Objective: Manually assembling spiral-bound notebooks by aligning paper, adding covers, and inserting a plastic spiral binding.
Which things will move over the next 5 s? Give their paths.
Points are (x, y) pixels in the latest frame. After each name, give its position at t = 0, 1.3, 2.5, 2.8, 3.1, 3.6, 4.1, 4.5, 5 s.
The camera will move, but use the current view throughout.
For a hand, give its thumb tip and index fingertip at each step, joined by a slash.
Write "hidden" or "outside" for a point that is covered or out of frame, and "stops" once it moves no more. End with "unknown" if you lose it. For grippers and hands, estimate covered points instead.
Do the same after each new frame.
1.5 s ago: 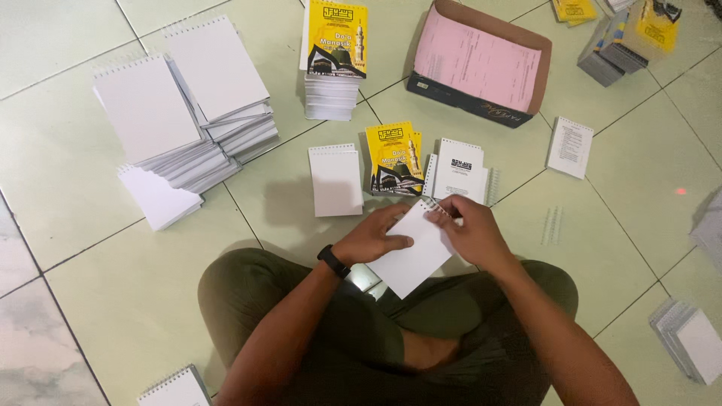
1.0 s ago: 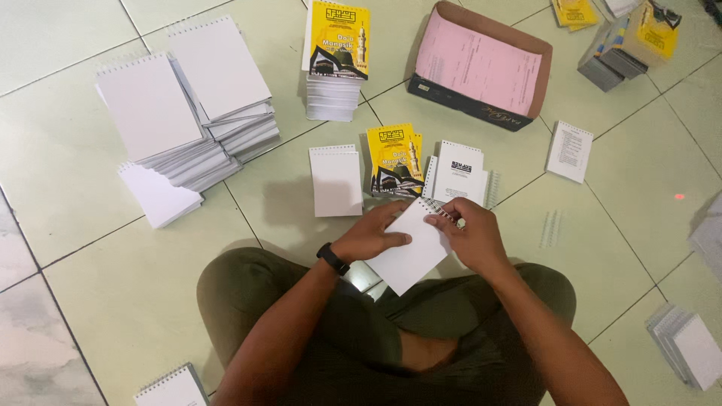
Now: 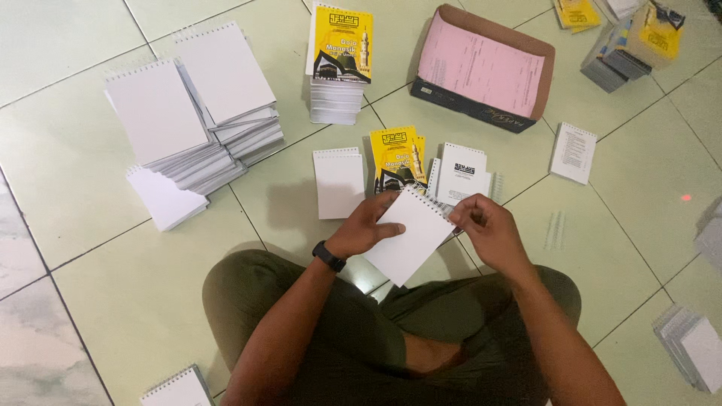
left hand: (408, 224)/(411, 201) (412, 232)/(419, 207) (404, 237)/(411, 217) (399, 237)/(411, 216) (394, 234)/(410, 215) (395, 238)/(408, 217) (393, 232)/(402, 210) (394, 233)/(406, 206) (392, 232)/(403, 203)
right hand: (451, 213)/(455, 215) (433, 225)/(446, 218) (418, 227)/(430, 225) (417, 227)/(429, 194) (410, 233)/(424, 214) (419, 229)/(426, 215) (426, 231)/(438, 224) (417, 223)/(428, 214) (402, 214)/(406, 206)

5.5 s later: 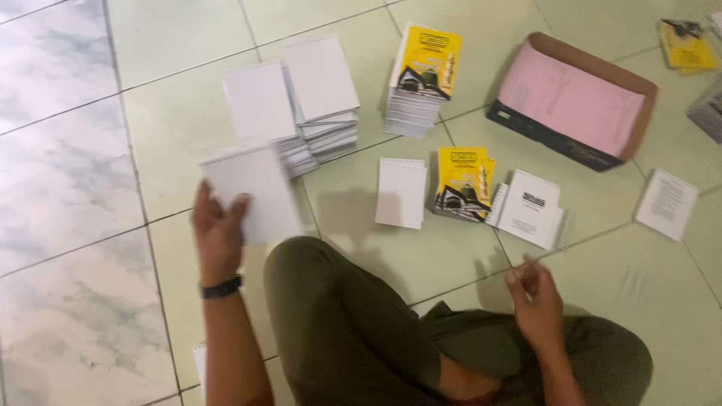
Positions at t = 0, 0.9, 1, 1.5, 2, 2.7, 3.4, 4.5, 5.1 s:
white spiral notebook: (253, 192) (260, 102) stops
block of punched pages with black logo: (530, 206) (530, 206) (530, 206) (537, 204) (512, 240) (491, 253) (479, 252) (411, 157) (392, 169)
left hand: (242, 197)/(214, 179) (221, 183)/(206, 177) (236, 190)/(228, 181) (437, 257)/(444, 242) (445, 252)/(449, 253) (474, 254)/(473, 233) (467, 252)/(463, 234) (402, 154)/(392, 141) (388, 158)/(384, 153)
right hand: (512, 277)/(526, 257) (499, 283)/(506, 272) (527, 264)/(536, 256) (522, 221)/(552, 222) (518, 270)/(530, 257) (464, 264)/(480, 247) (471, 264)/(492, 241) (485, 194)/(515, 185) (487, 191)/(503, 192)

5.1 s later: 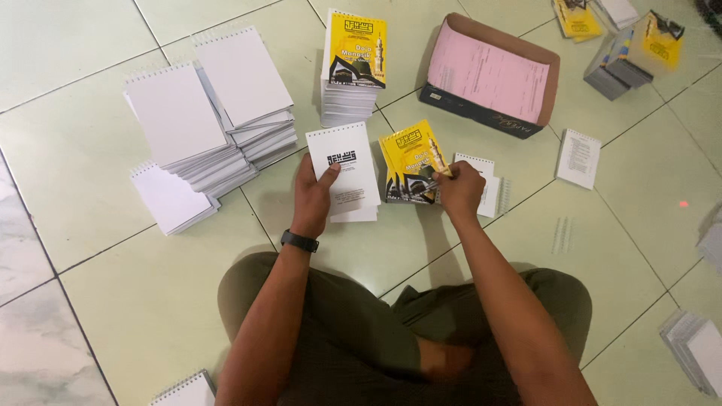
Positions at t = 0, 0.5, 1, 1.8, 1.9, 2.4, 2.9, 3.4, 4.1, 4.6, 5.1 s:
block of punched pages with black logo: (344, 169) (348, 172) (342, 175) (316, 157) (311, 154) (369, 188) (418, 212) (417, 227) (415, 227) (426, 232) (438, 234)
yellow printed cover: (414, 157) (425, 152) (343, 170) (319, 153) (314, 150) (359, 148) hidden hidden hidden hidden hidden
blank white back cover: (355, 214) (355, 214) (355, 214) (351, 196) (350, 195) (374, 186) (421, 218) (421, 234) (418, 234) (431, 232) (443, 234)
clear plastic spiral coil: (504, 196) (504, 196) (504, 196) (504, 196) (504, 196) (504, 196) (504, 196) (504, 196) (504, 196) (507, 194) (551, 175)
left hand: (336, 158)/(331, 153) (342, 166)/(336, 162) (338, 162)/(332, 155) (310, 155)/(299, 149) (308, 154)/(296, 146) (341, 156)/(366, 158) (409, 214)/(391, 197) (399, 235)/(390, 203) (400, 237)/(399, 217) (418, 235)/(413, 213) (427, 237)/(419, 239)
right hand: (434, 175)/(448, 173) (447, 166)/(450, 165) (374, 182)/(397, 166) (358, 215)/(356, 216) (372, 221)/(363, 218) (392, 222)/(373, 209) (434, 223)/(438, 221) (421, 240)/(451, 215) (424, 244)/(426, 239) (513, 201)/(509, 196) (563, 189)/(580, 181)

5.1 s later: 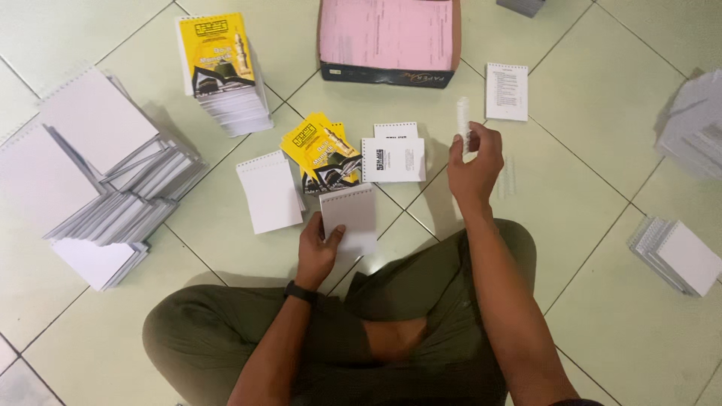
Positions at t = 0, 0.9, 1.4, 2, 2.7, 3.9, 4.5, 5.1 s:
block of punched pages with black logo: (350, 220) (352, 226) (354, 230) (356, 236) (361, 248) (361, 256) (359, 252) (355, 249)
blank white back cover: (350, 220) (352, 226) (354, 230) (356, 236) (361, 248) (361, 256) (359, 252) (355, 249)
clear plastic spiral coil: (464, 122) (454, 138) (362, 187) (369, 198) (376, 207) (378, 215) (375, 210) (370, 206)
left hand: (339, 226)/(332, 230) (344, 226)/(341, 227) (344, 226)/(340, 220) (347, 233)/(346, 230) (353, 241)/(353, 228) (352, 248)/(357, 230) (351, 243)/(356, 229) (349, 240)/(351, 225)
right hand: (461, 138)/(472, 126) (457, 142)/(465, 139) (369, 198)/(369, 183) (368, 212)/(371, 197) (373, 223)/(372, 207) (360, 220)/(364, 213) (358, 222)/(369, 216) (356, 216)/(368, 214)

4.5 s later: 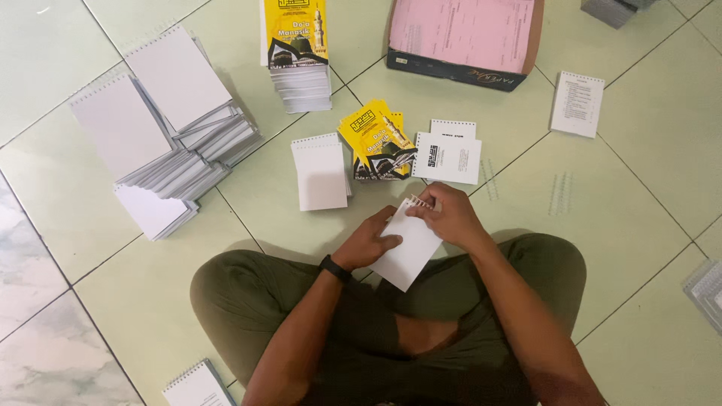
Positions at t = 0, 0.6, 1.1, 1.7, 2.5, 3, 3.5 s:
block of punched pages with black logo: (406, 242) (403, 238) (400, 234) (399, 228) (398, 228) (401, 228) (402, 233)
blank white back cover: (406, 242) (403, 238) (400, 234) (399, 228) (398, 228) (401, 228) (402, 233)
clear plastic spiral coil: (423, 204) (419, 199) (418, 195) (415, 192) (412, 190) (412, 193) (412, 197)
left hand: (401, 232)/(407, 219) (400, 229)/(404, 214) (396, 223)/(397, 208) (389, 219)/(392, 203) (390, 219)/(391, 205) (392, 221)/(392, 207) (395, 222)/(397, 210)
right hand: (410, 212)/(421, 208) (409, 206)/(421, 207) (414, 204)/(425, 204) (417, 203)/(426, 203) (421, 201)/(428, 200) (420, 204)/(429, 203) (418, 208)/(426, 205)

